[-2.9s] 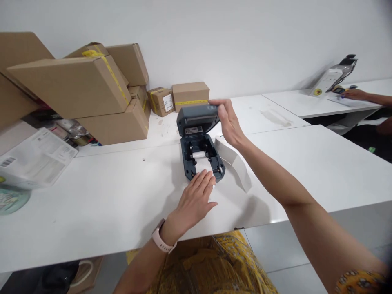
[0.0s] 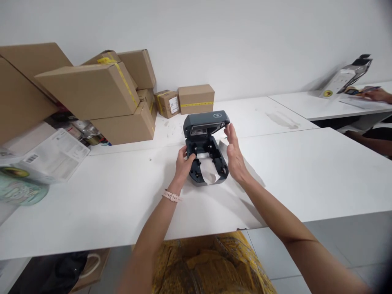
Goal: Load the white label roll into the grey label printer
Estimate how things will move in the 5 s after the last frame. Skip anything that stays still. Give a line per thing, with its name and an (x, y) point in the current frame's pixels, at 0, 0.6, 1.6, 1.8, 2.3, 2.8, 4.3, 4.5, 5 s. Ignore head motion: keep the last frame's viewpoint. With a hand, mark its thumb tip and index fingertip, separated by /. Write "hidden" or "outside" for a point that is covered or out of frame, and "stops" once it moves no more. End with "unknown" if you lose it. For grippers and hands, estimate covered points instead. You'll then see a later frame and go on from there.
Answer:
grey label printer with hinged lid: (206, 149) (202, 139) stops
small narrow white paper roll: (203, 156) (203, 155) (258, 151) (249, 156) stops
large wide white label roll: (224, 145) (224, 145) (224, 145) (224, 145) (224, 145) hidden (202, 151) stops
left hand: (193, 153)/(188, 146) (195, 154)/(189, 146) (189, 156)/(187, 145) (189, 155)/(186, 144) (189, 155)/(183, 142) (188, 155)/(185, 144) (189, 155)/(188, 145) (196, 158)/(187, 147) (203, 170)/(182, 157)
right hand: (228, 146)/(230, 124) (203, 142)/(198, 146) (258, 153)/(253, 143) (251, 157)/(247, 146) (231, 148)/(225, 134) unknown

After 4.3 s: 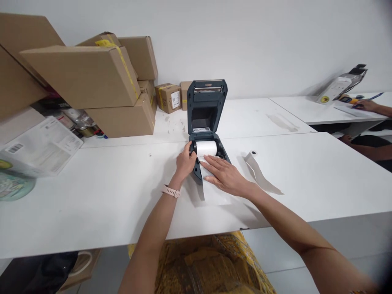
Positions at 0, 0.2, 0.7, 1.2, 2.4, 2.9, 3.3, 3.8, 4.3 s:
grey label printer with hinged lid: (205, 136) (205, 136) (205, 135) (209, 151) stops
left hand: (193, 152)/(191, 142) (201, 156)/(191, 144) (208, 168)/(186, 154) (212, 175)/(181, 157) (224, 191)/(219, 194) (189, 174)/(188, 176) (187, 152)/(187, 152) (194, 157)/(193, 152) (193, 157)/(192, 151)
right hand: (205, 179)/(199, 164) (215, 165)/(205, 155) (222, 64)/(210, 82) (230, 158)/(217, 148) (233, 170)/(218, 160) (218, 161)/(211, 160) (224, 163)/(218, 157) (228, 163)/(221, 153) (219, 160)/(211, 161)

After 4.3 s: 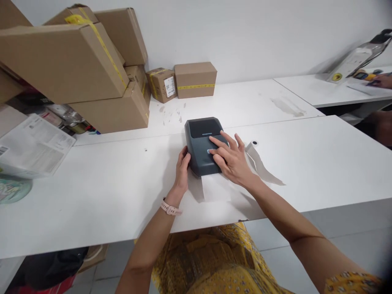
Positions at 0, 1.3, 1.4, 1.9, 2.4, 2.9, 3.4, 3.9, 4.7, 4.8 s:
grey label printer with hinged lid: (205, 146) (205, 146) (205, 146) (205, 146) (205, 146) (210, 145) (204, 130) (201, 128) stops
left hand: (189, 152)/(188, 145) (203, 182)/(194, 176) (210, 188)/(205, 190) (221, 190)/(219, 191) (196, 177)/(194, 181) (199, 160)/(187, 144) (190, 143)/(183, 135) (193, 147)/(186, 142) (190, 148)/(191, 144) (190, 148)/(191, 145)
right hand: (215, 155)/(207, 155) (222, 162)/(219, 146) (220, 162)/(212, 151) (218, 159)/(211, 152) (219, 157)/(214, 151) (239, 150)/(227, 133) (229, 67)/(222, 60) (213, 60)/(217, 54) (208, 149)/(190, 133) (214, 146)/(193, 126)

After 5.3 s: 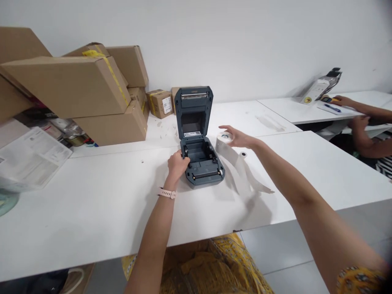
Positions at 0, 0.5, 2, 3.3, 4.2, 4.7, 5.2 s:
grey label printer with hinged lid: (197, 140) (197, 140) (197, 140) (197, 140) (197, 140) (202, 153) (201, 159)
small narrow white paper roll: (243, 157) (242, 157) (196, 158) (200, 158) stops
left hand: (185, 159)/(187, 155) (185, 159)/(187, 155) (190, 159)/(189, 150) (191, 157)/(190, 150) (207, 171)/(185, 152) (209, 187)/(180, 169) (209, 188)/(186, 170)
right hand: (225, 147)/(217, 128) (245, 157)/(238, 151) (200, 165)/(194, 164) (199, 189)/(193, 170) (216, 100)/(209, 89) (227, 130)/(208, 127) (220, 172)/(207, 162)

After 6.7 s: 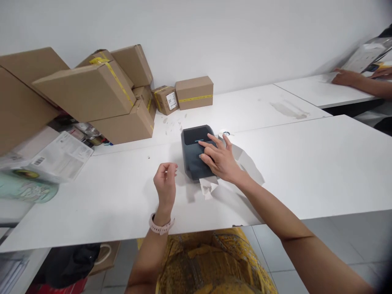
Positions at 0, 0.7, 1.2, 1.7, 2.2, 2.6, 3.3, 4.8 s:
grey label printer with hinged lid: (200, 152) (202, 150) (197, 143) (198, 135) stops
small narrow white paper roll: (201, 153) (201, 153) (201, 153) (201, 153) (201, 153) (201, 153) (303, 132) (224, 153)
large wide white label roll: (225, 136) (225, 136) (225, 136) (225, 136) (225, 136) (225, 136) (225, 136) (202, 134)
left hand: (173, 163)/(176, 168) (192, 170)/(181, 152) (189, 164)/(180, 153) (189, 164)/(182, 154) (192, 151)/(183, 139) (190, 155)/(185, 135) stops
right hand: (201, 155)/(203, 162) (227, 156)/(222, 142) (210, 107)/(204, 90) (196, 76)/(198, 75) (200, 150)/(194, 153) (202, 154)/(194, 152) (308, 116)/(290, 109) (201, 142)/(198, 129)

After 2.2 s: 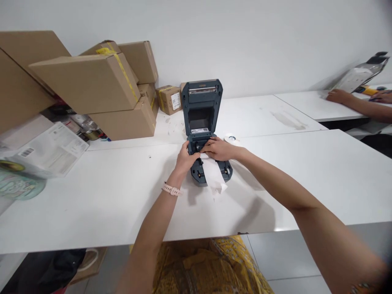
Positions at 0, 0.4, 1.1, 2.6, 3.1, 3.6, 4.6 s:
small narrow white paper roll: (207, 156) (208, 155) (314, 142) (244, 156) stops
large wide white label roll: (231, 140) (231, 140) (231, 140) (211, 136) (204, 150) stops
right hand: (206, 153)/(200, 155) (208, 157)/(199, 154) (319, 127)/(300, 118) (211, 144)/(207, 131) (200, 159)/(193, 144) (208, 185)/(201, 171) (206, 190)/(199, 174)

